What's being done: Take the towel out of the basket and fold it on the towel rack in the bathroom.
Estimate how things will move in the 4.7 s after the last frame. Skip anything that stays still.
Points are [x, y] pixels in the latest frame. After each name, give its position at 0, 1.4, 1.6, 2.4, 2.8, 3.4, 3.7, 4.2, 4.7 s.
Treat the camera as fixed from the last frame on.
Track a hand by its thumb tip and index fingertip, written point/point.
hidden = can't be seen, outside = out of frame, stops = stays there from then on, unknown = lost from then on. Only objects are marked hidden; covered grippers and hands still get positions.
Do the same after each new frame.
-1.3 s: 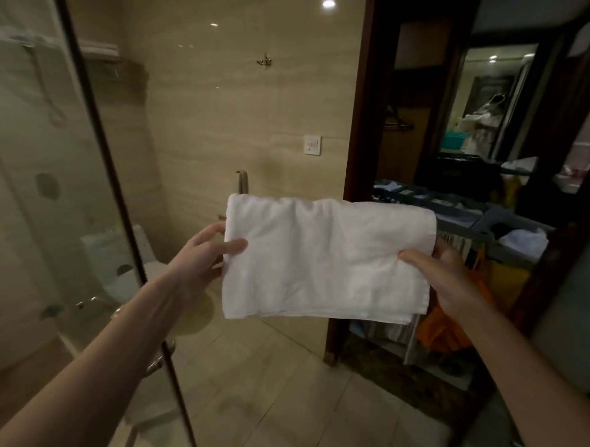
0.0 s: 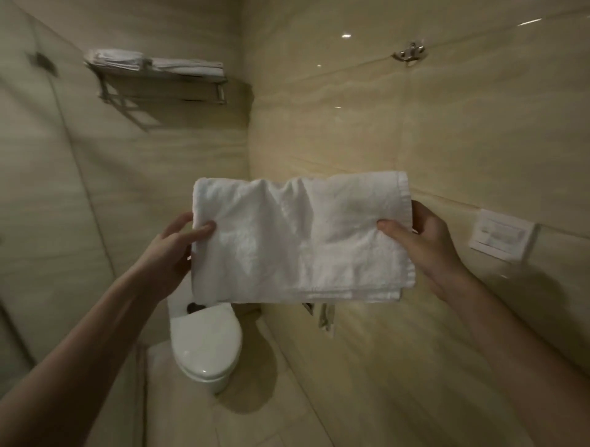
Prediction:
white folded towel: [302, 240] [201, 109] [200, 92] [189, 33] [188, 40] [189, 53] [188, 56] [190, 58] hidden
left hand: [217, 226]/[215, 215] [154, 105]/[149, 98] [151, 86]/[148, 80] [147, 18]/[138, 11] unknown
right hand: [380, 220]/[386, 206] [232, 102]/[234, 96] [229, 84]/[231, 78] [216, 31]/[219, 24] [212, 37]/[213, 38] [215, 48]/[215, 51] [207, 51]/[209, 60] [202, 81]/[203, 74] [207, 155]/[204, 153]

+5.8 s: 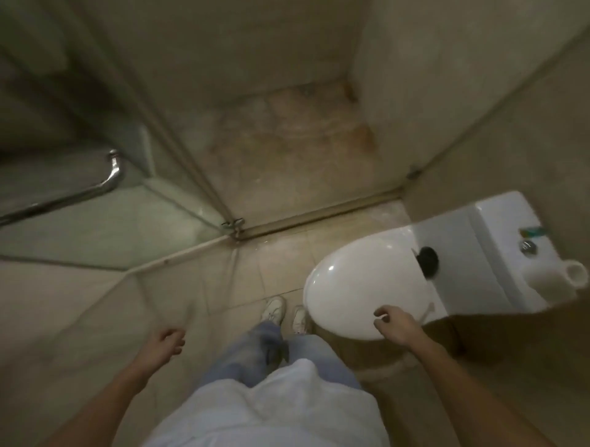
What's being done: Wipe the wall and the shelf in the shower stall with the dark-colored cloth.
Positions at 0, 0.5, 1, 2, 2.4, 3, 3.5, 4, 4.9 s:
left hand: [183, 333]/[185, 339] outside outside outside outside outside outside outside outside
right hand: [376, 324]/[376, 317] [245, 296]/[244, 289] [108, 326]/[112, 319] outside outside outside outside outside outside

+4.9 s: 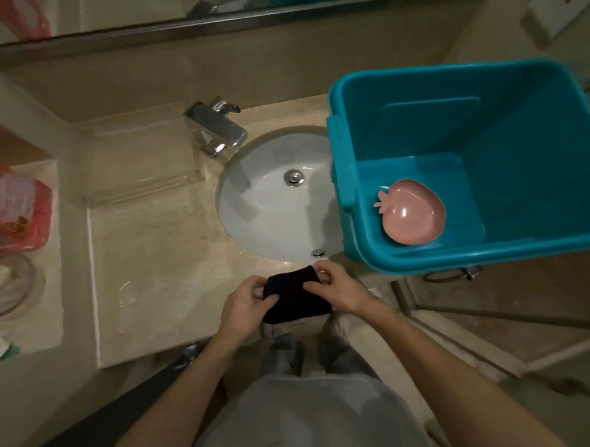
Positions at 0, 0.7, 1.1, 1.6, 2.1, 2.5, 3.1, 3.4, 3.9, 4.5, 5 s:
dark navy cloth: [295, 295] outside outside outside outside outside outside outside outside outside hidden
left hand: [275, 297]/[270, 285] outside outside outside outside outside outside outside unknown
right hand: [302, 284]/[307, 281] outside outside outside outside outside outside outside outside unknown

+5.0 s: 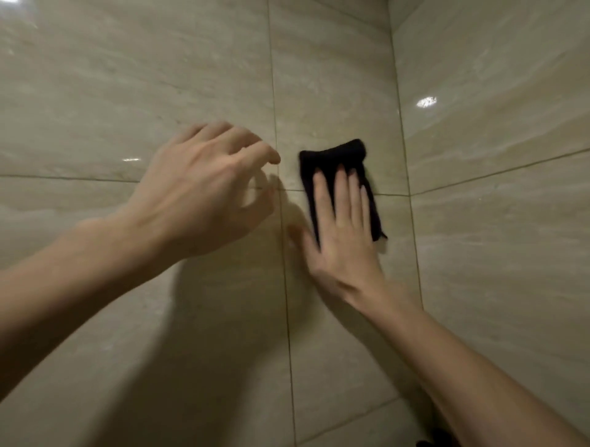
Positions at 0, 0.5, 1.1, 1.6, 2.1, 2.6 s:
dark navy cloth: [340, 191] [251, 135] [192, 222] [143, 162] outside outside
left hand: [274, 185]/[272, 157] [185, 170]/[182, 125] [97, 170]/[93, 98] outside [183, 421]/[206, 354] [228, 428]/[240, 367]
right hand: [296, 220]/[324, 169] [236, 186]/[222, 130] [152, 293]/[154, 221] [117, 221]/[126, 160] outside outside/[340, 410]

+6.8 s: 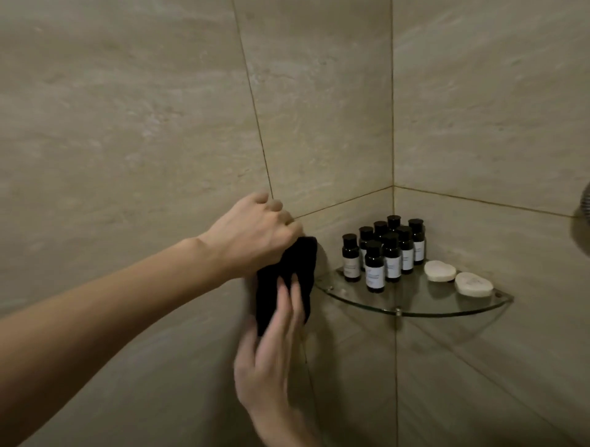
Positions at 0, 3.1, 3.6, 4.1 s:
dark navy cloth: [286, 278] hidden [383, 362] [348, 308]
left hand: [280, 242]/[282, 238] [252, 268]/[266, 225] [251, 264]/[263, 225] [248, 259]/[258, 229]

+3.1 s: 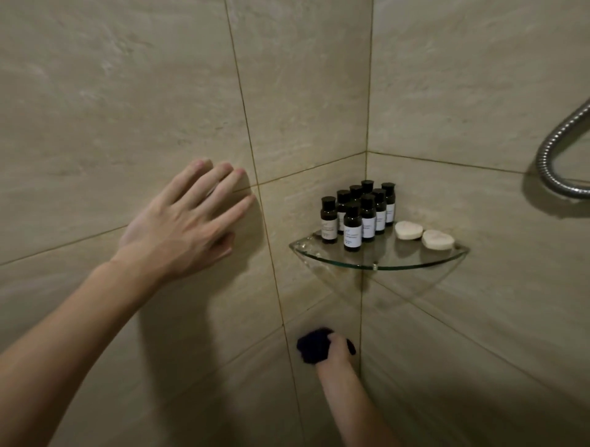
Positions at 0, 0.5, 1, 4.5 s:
dark navy cloth: hidden [357, 315] [325, 269] [394, 290]
left hand: [232, 230]/[246, 185] [231, 226]/[243, 184] [228, 220]/[237, 189] [234, 230]/[239, 202]

